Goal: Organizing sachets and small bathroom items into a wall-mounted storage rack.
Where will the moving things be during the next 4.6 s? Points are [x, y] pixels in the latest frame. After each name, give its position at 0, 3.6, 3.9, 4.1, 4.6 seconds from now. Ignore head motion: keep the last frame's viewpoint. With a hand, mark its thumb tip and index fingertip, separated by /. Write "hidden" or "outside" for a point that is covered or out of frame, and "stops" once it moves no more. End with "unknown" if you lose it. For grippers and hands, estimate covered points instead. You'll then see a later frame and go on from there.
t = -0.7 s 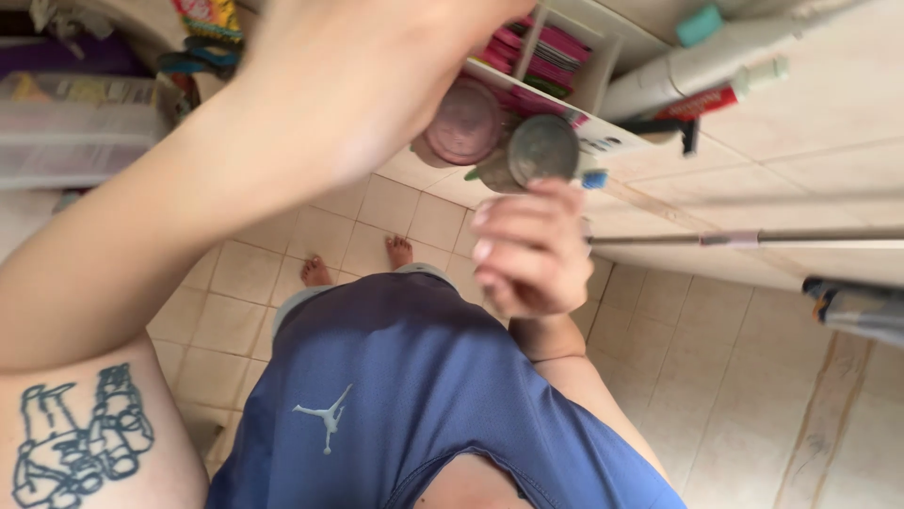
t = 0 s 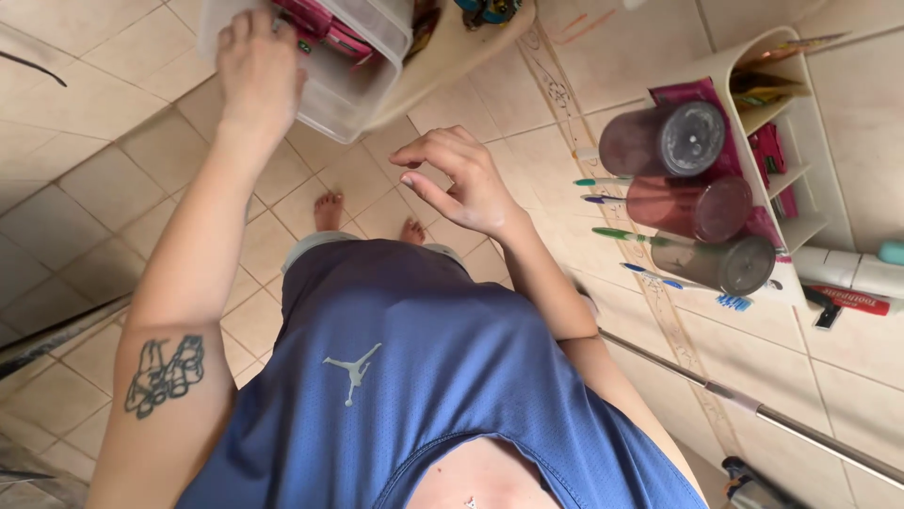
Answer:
right hand: [408, 179]/[402, 161] [735, 347]/[739, 329] [683, 333]/[689, 314] [575, 252]/[576, 231] [402, 158]/[403, 96]

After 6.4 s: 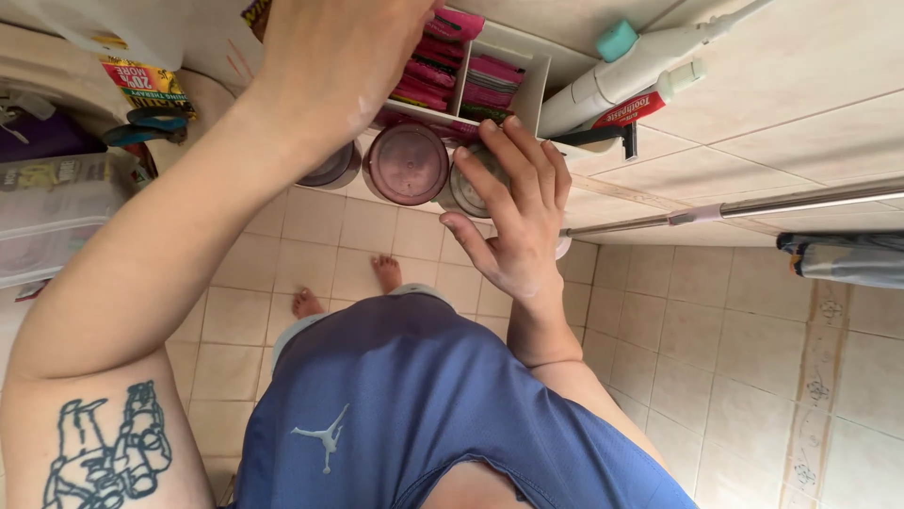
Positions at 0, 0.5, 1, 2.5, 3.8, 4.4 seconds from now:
pink shampoo sachet: hidden hidden hidden [27, 274] [392, 66] [467, 11]
right hand: [436, 215]/[460, 154] [427, 211]/[451, 149] [429, 212]/[455, 145] [178, 341]/[113, 317] [478, 230]/[481, 203] [551, 183]/[550, 169]

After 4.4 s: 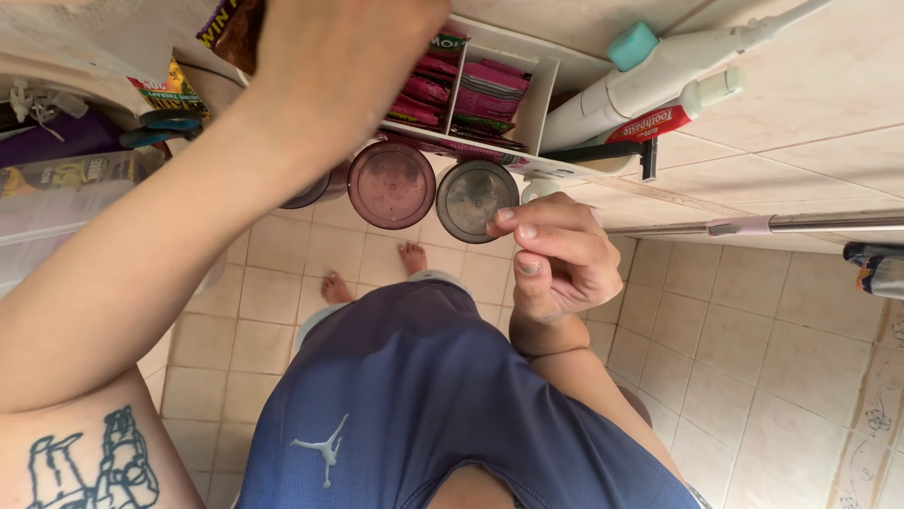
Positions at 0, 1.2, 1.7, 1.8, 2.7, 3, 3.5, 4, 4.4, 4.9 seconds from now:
pink shampoo sachet: hidden hidden hidden hidden [106, 264] [337, 74] [402, 2] hidden hidden hidden
left hand: [400, 17]/[399, 19] [170, 232]/[172, 214] [88, 314]/[91, 306] [115, 284]/[117, 278] [70, 271]/[41, 262] [294, 78]/[283, 63] [350, 41]/[357, 9] [392, 57]/[391, 39] [391, 48]/[382, 37] [344, 120]/[349, 108]
right hand: [523, 248]/[526, 229] [322, 334]/[324, 311] [164, 367]/[131, 356] [154, 369]/[122, 358] [288, 298]/[290, 278] [444, 237]/[466, 209] [451, 217]/[470, 201] [443, 215]/[463, 196] [447, 215]/[468, 193] [449, 212]/[471, 189]

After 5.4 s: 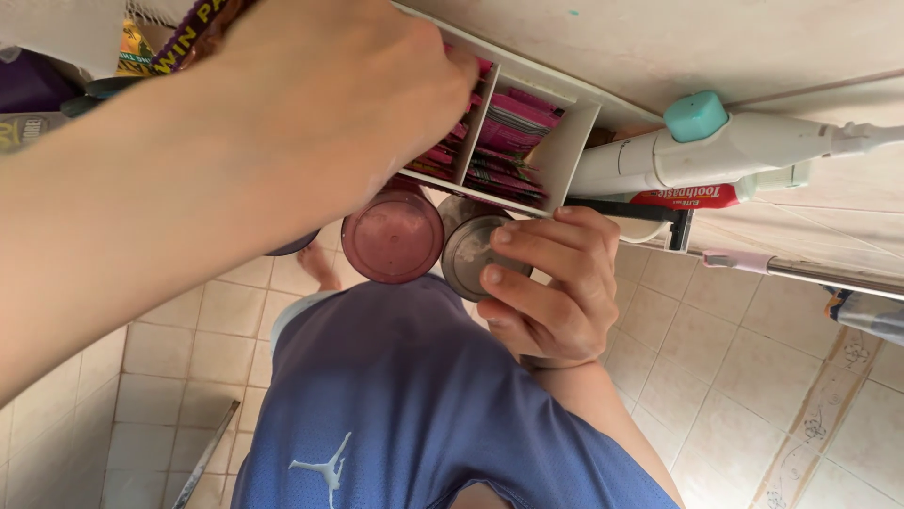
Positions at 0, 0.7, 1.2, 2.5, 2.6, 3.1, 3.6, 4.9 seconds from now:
left hand: [322, 216]/[395, 106] [417, 218]/[390, 185] [421, 256]/[399, 160] [412, 328]/[450, 252] [431, 293]/[481, 232] [534, 219]/[531, 207] [507, 230]/[508, 212] [57, 331]/[59, 320]
right hand: [470, 307]/[493, 275] [463, 322]/[482, 289] [477, 353]/[493, 315] [463, 313]/[527, 209] [466, 315]/[536, 214] [512, 377]/[533, 280] [508, 343]/[536, 263] [166, 422]/[130, 405]

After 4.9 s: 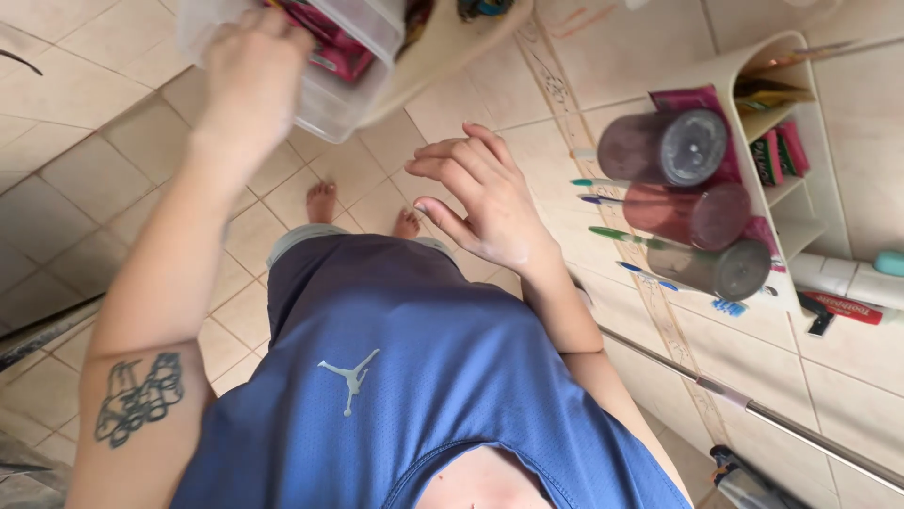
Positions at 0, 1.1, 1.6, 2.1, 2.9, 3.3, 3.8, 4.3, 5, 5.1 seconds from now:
pink shampoo sachet: hidden [626, 144] [902, 242] hidden hidden hidden hidden hidden hidden hidden
pink shampoo sachet: hidden hidden hidden hidden [287, 7] [295, 19] [816, 219] [893, 248] hidden hidden
left hand: [288, 61]/[293, 55] [604, 123]/[616, 107] [895, 226]/[897, 218] [822, 249]/[861, 240] [302, 49]/[302, 39] [323, 70]/[322, 62] [790, 156]/[806, 158] [891, 210]/[878, 205] [867, 263]/[879, 247] [831, 279]/[859, 253]
right hand: [418, 205]/[415, 169] [614, 265]/[641, 244] [740, 348]/[764, 336] [660, 315]/[681, 296] [451, 225]/[453, 198] [471, 221]/[474, 195] [649, 277]/[667, 267] [744, 355]/[755, 349] [728, 352]/[735, 339] [699, 351]/[705, 335]

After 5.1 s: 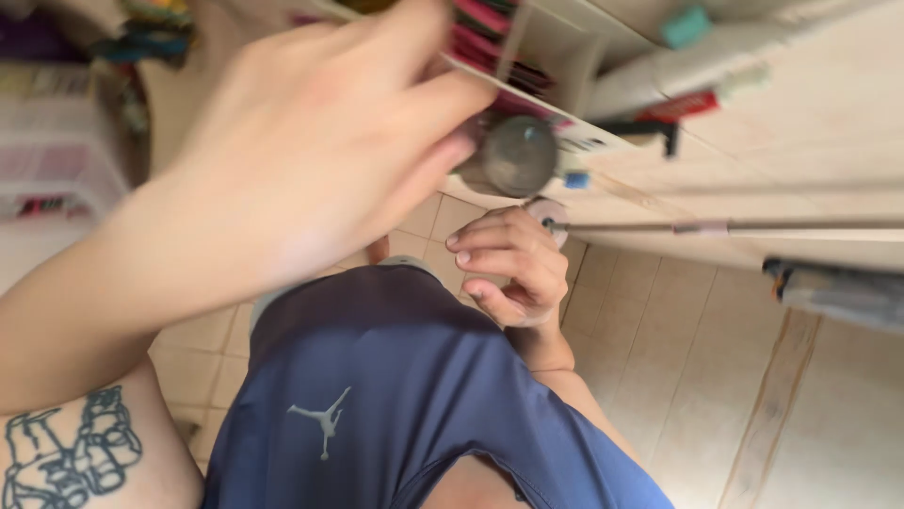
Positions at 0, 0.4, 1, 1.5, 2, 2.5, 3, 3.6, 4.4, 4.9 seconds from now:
pink shampoo sachet: hidden hidden [15, 217] [159, 185] [576, 37] hidden hidden hidden hidden hidden
pink shampoo sachet: hidden hidden hidden hidden hidden hidden hidden [33, 210] [227, 157] hidden
left hand: [446, 157]/[448, 115] [29, 294]/outside [92, 212]/[92, 209] [127, 195]/[108, 193] [545, 3]/[540, 5] [517, 55]/[522, 40] [8, 284]/[15, 260] [93, 212]/[87, 203] [182, 151]/[158, 150] unknown
right hand: [460, 280]/[463, 259] [273, 299]/[263, 279] [200, 307]/[183, 291] [380, 245]/[387, 227] [535, 158]/[565, 103] [542, 171]/[568, 114] [279, 287]/[260, 259] [200, 288]/[141, 255] [414, 261]/[422, 216] [570, 172]/[586, 147]

